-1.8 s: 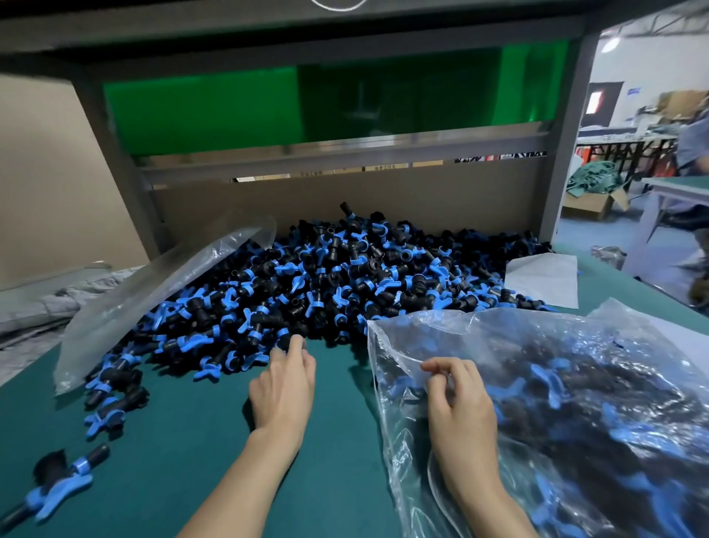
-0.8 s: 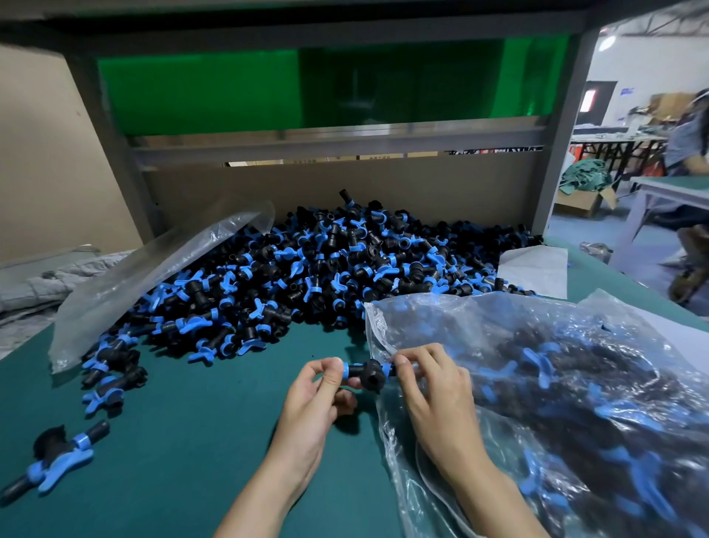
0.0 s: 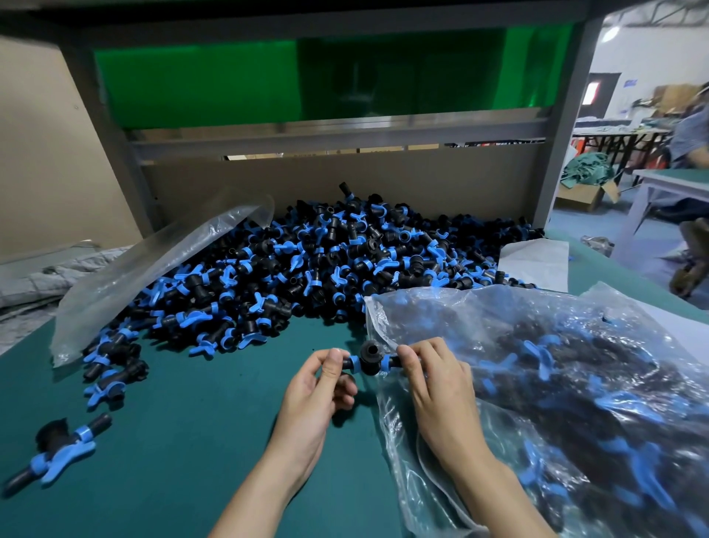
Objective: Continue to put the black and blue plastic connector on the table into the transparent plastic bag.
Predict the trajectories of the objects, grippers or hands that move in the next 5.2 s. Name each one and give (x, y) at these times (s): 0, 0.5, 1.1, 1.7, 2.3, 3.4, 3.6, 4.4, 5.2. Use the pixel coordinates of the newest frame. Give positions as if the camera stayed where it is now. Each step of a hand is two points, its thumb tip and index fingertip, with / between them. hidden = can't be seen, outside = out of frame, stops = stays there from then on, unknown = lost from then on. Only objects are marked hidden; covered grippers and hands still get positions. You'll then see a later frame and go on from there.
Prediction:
transparent plastic bag of connectors: (543, 394) (543, 394) (543, 394) (626, 420) (587, 414) (538, 393) stops
black and blue plastic connector: (370, 359) (371, 361) (338, 353) hidden hidden hidden hidden hidden hidden
black and blue plastic connector: (269, 306) (269, 306) (269, 306) (269, 306) (269, 306) (278, 323) (296, 343) (368, 372) (369, 372)
left hand: (338, 352)/(353, 359) (340, 354)/(355, 356) (307, 348)/(316, 365) unknown
right hand: (407, 350)/(398, 365) (405, 351)/(398, 363) (411, 352)/(400, 331) (427, 292)/(407, 263) (428, 315)/(413, 296) (411, 370)/(402, 345) (410, 372)/(392, 352) (399, 359)/(387, 361) (400, 358)/(399, 378)

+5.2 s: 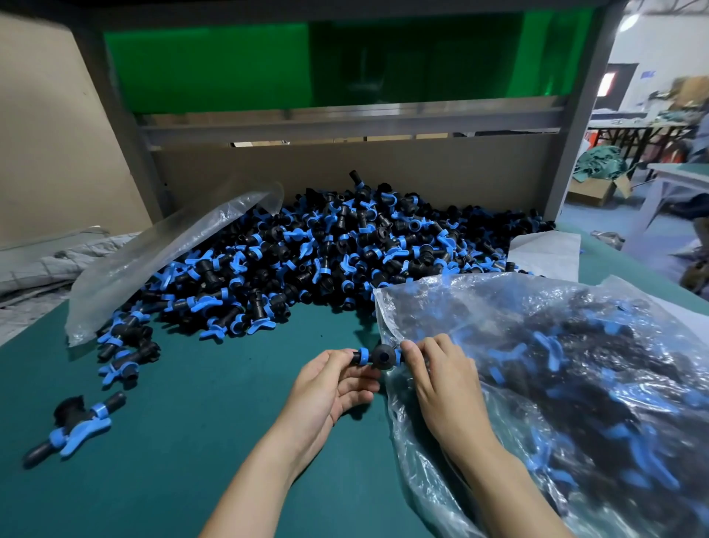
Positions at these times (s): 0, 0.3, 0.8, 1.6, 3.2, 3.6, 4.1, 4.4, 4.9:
transparent plastic bag of connectors: (549, 386) (549, 386) (549, 386) (549, 386) (601, 381) (547, 366) (537, 374) stops
black and blue plastic connector: (381, 356) (379, 353) (381, 356) (402, 360) hidden hidden hidden hidden hidden
black and blue plastic connector: hidden hidden hidden hidden hidden hidden hidden (342, 276) (343, 344)
left hand: (352, 353)/(365, 358) (351, 350)/(365, 359) (350, 342)/(358, 360) (398, 363)/(392, 348) (404, 469)/(421, 482) (332, 356)/(347, 356) (362, 303)/(351, 273) (347, 287)/(345, 280) (304, 337)/(321, 338)
right hand: (410, 345)/(408, 365) (411, 344)/(408, 372) (413, 342)/(413, 379) (411, 356)/(398, 365) (409, 295)/(391, 285) (407, 324)/(412, 314) (418, 350)/(424, 350) (420, 352)/(426, 349) (401, 354)/(406, 307)

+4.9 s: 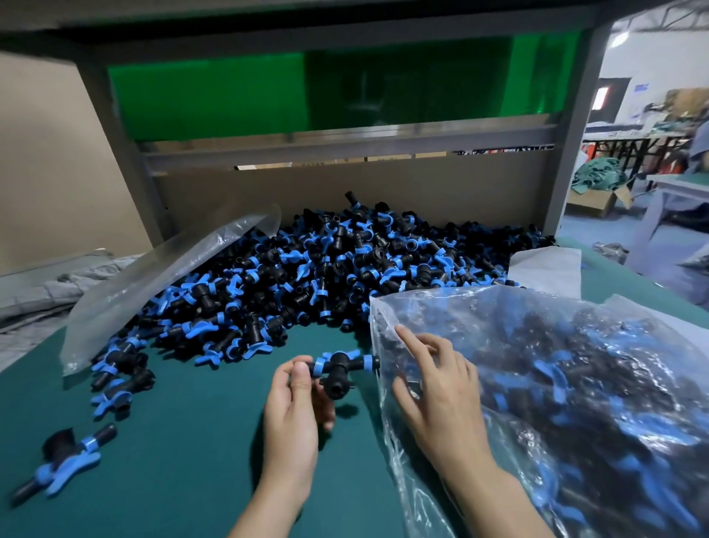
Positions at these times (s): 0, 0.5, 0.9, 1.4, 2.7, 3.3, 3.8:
black and blue plastic connector: (338, 369) (351, 363) (352, 362) (351, 364) (383, 369) (403, 369) (400, 368)
left hand: (298, 364)/(316, 364) (314, 357)/(329, 366) (316, 357)/(329, 366) (314, 356)/(328, 381) (380, 384)/(366, 372) (390, 387)/(391, 365) (388, 388)/(384, 367)
right hand: (398, 379)/(403, 330) (391, 369)/(388, 353) (390, 370)/(388, 353) (391, 367)/(389, 359) (389, 384)/(390, 365) (389, 383)/(383, 369) (389, 389)/(385, 377)

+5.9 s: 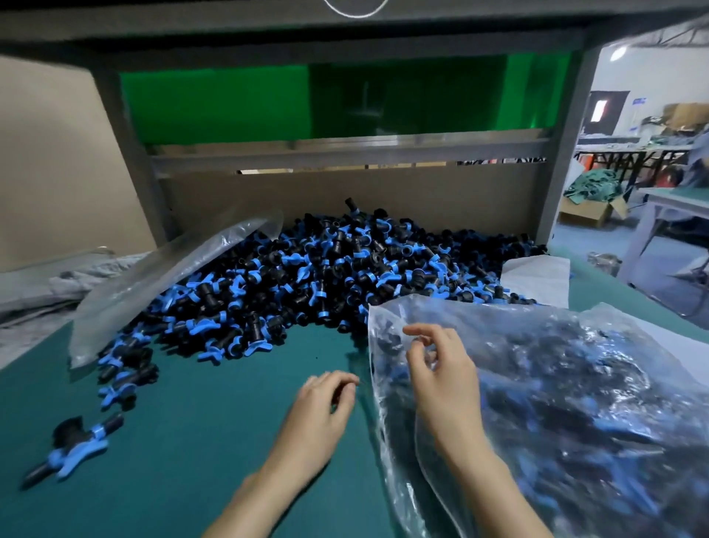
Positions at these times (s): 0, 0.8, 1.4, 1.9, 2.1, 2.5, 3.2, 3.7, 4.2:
transparent plastic bag of connectors: (545, 408) (528, 410) stops
black and blue plastic connector: (256, 336) (264, 330) (341, 366) (347, 371) (348, 370) (355, 373) (339, 374) (343, 369) (340, 367)
left hand: (356, 380)/(363, 377) (274, 328)/(266, 329) (312, 374)/(326, 373) (321, 368)/(334, 364) (326, 368)/(335, 361) (328, 368)/(339, 361) (324, 384)/(345, 371) (315, 362)/(332, 367) (312, 360)/(325, 357)
right hand: (416, 344)/(402, 333) (414, 369)/(402, 361) (384, 370)/(381, 351) (374, 379)/(379, 366) (373, 383)/(382, 369) (375, 387)/(384, 370) (354, 385)/(364, 371) (374, 374)/(382, 363) (371, 376)/(377, 360)

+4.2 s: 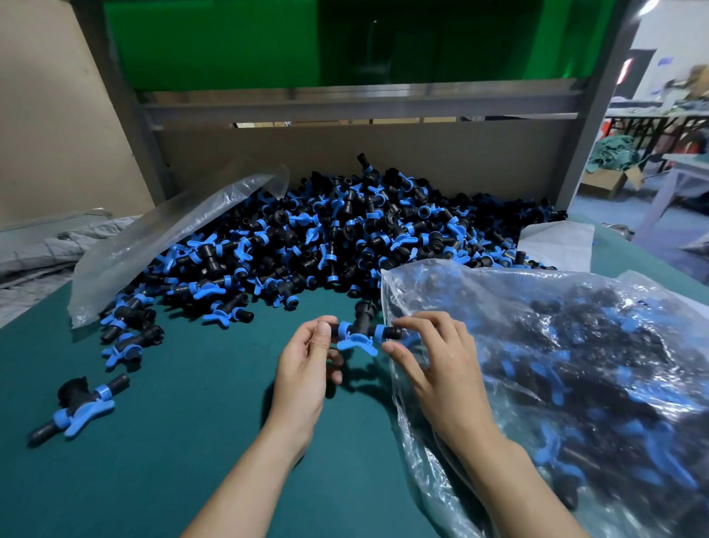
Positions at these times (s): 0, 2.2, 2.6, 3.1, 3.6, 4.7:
transparent plastic bag of connectors: (554, 378) (589, 357) (552, 351) (525, 358) (539, 369) (539, 369)
black and blue plastic connector: (269, 286) (269, 286) (269, 286) (268, 292) (314, 291) (373, 332)
right hand: (390, 342)/(395, 325) (427, 286)/(423, 278) (425, 298)/(420, 291) (425, 328)/(425, 326) (419, 331)/(418, 314) (400, 338)/(395, 326)

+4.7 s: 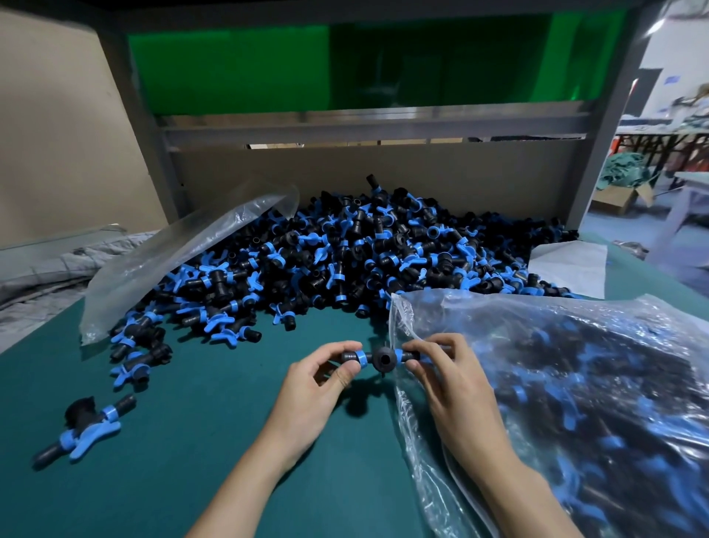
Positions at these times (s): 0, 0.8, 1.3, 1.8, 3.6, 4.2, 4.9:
transparent plastic bag of connectors: (558, 402) (558, 402) (558, 402) (558, 402) (584, 393) (555, 390) (555, 390)
black and blue plastic connector: (382, 358) (387, 351) (415, 357) (370, 354) hidden hidden hidden
black and blue plastic connector: (284, 316) (284, 316) (284, 316) (284, 316) (284, 316) (274, 314) (370, 335)
left hand: (360, 363)/(364, 348) (367, 357)/(367, 343) (407, 378)/(411, 357) (344, 348)/(353, 340) (373, 355)/(388, 353) (287, 316)/(271, 324) (334, 350)/(343, 356)
right hand: (409, 362)/(405, 349) (414, 358)/(407, 352) (416, 374)/(405, 356) (405, 361)/(404, 361) (434, 326)/(435, 326) (437, 360)/(443, 335) (410, 352)/(413, 322)

